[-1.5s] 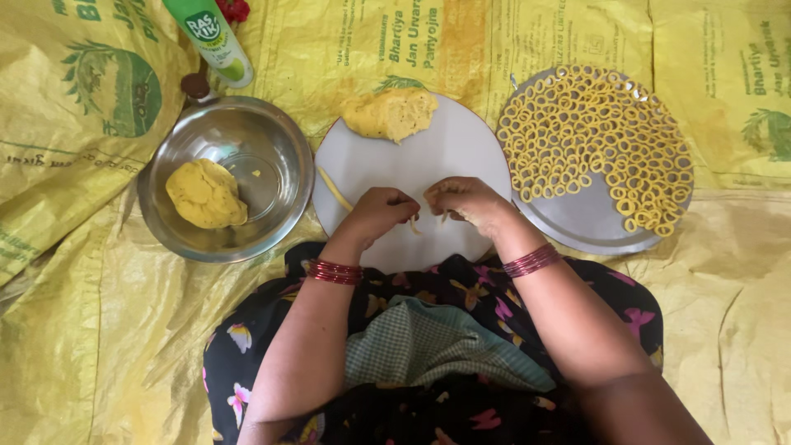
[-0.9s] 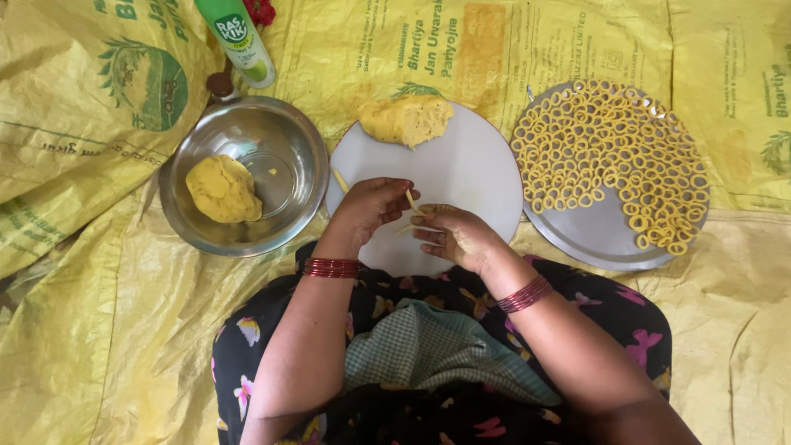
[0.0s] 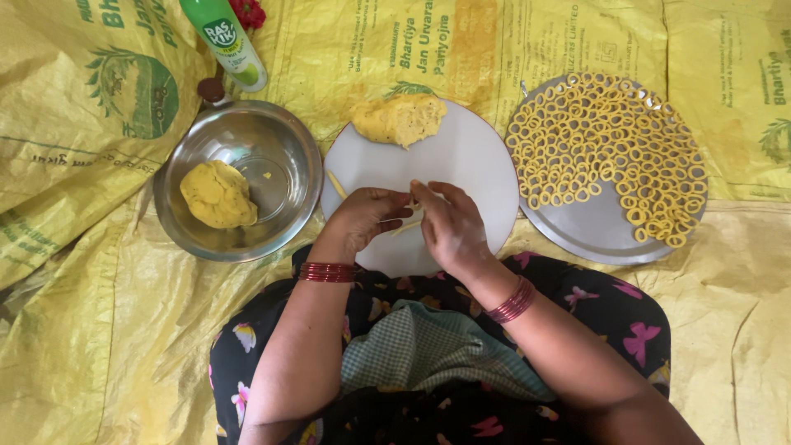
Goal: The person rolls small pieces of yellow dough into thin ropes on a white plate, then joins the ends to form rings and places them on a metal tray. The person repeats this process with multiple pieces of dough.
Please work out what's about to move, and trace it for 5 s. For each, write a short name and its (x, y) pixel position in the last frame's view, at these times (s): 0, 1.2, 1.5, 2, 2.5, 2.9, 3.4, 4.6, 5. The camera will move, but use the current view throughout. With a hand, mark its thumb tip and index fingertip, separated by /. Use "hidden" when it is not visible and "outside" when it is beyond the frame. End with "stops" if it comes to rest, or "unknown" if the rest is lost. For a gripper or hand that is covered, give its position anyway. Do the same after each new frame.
short yellow dough piece (rope/ring): (414, 205) (418, 200) (421, 196) (606, 159) hidden hidden hidden hidden hidden
thin yellow dough rope: (405, 227) (405, 227) (405, 227) (405, 227) (405, 227) (405, 227) (405, 227) (422, 210) (415, 198)
left hand: (405, 196)/(410, 201) (406, 194)/(408, 198) (403, 185)/(408, 196) (384, 176)/(391, 182) (375, 173)/(381, 179) (378, 171)/(384, 176) (357, 154)/(361, 148) stops
right hand: (430, 208)/(417, 181) (432, 202)/(420, 195) (434, 195)/(424, 195) (605, 157)/(608, 160) (618, 170)/(626, 159) (620, 166)/(621, 160) (488, 180)/(482, 171) (419, 259)/(429, 216) (411, 240)/(415, 197)

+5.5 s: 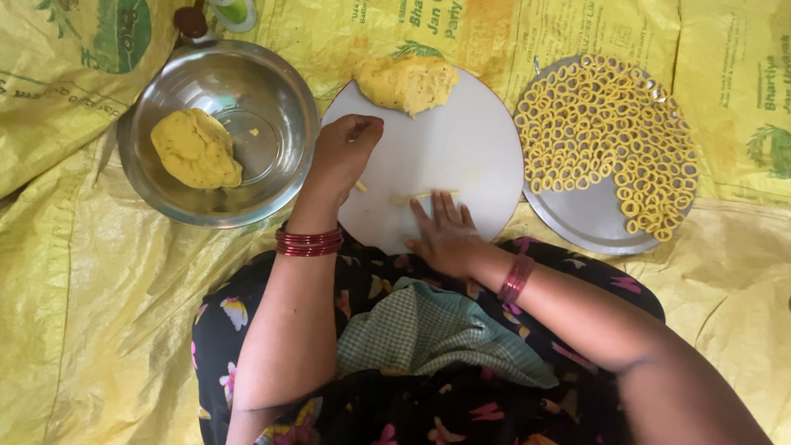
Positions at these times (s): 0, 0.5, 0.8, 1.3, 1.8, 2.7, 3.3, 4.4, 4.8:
thin yellow dough rope: (428, 194) (424, 200) (424, 192) (419, 197) (420, 182) (420, 198) (431, 200) (451, 174) (446, 170)
left hand: (378, 126)/(380, 125) (378, 126)/(380, 125) (376, 126)/(380, 124) (377, 122)/(380, 122) (376, 122)/(379, 121) (379, 124)/(380, 122) (388, 139)/(386, 138) (432, 191)/(437, 182) (429, 176)/(426, 167)
right hand: (409, 244)/(417, 199) (404, 251)/(412, 210) (392, 240)/(398, 196) (388, 250)/(392, 206) (377, 222)/(383, 178) (389, 240)/(385, 198) (459, 202)/(463, 192) (477, 170)/(471, 163) (460, 182)/(461, 172)

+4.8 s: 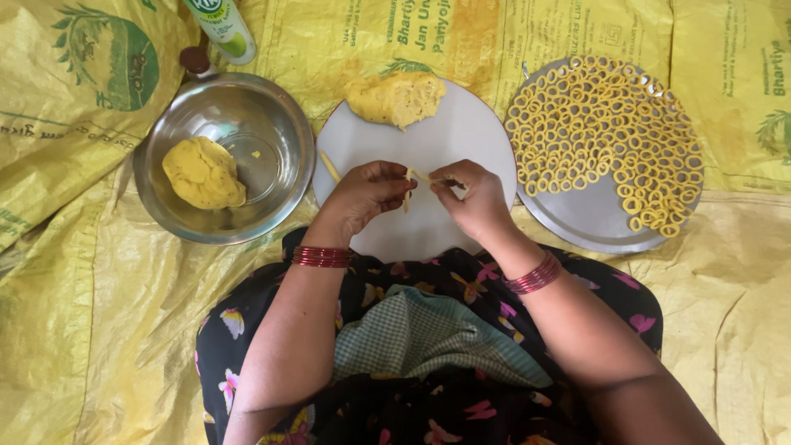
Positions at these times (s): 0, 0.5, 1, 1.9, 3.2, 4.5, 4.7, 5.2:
thin yellow dough rope: (417, 177) (416, 186) (425, 199) (420, 169) (439, 182) (444, 189) (448, 189) (439, 200)
left hand: (405, 183)/(405, 174) (410, 186)/(408, 164) (414, 202)/(424, 180) (397, 158)/(408, 147) (427, 190)/(434, 168) (429, 189)/(434, 187) (431, 198)/(436, 194) (432, 207)/(436, 202)
right hand: (434, 187)/(434, 177) (419, 195)/(424, 179) (421, 209)/(420, 166) (401, 193)/(428, 177) (450, 171)/(446, 177) (447, 195)/(443, 186) stops

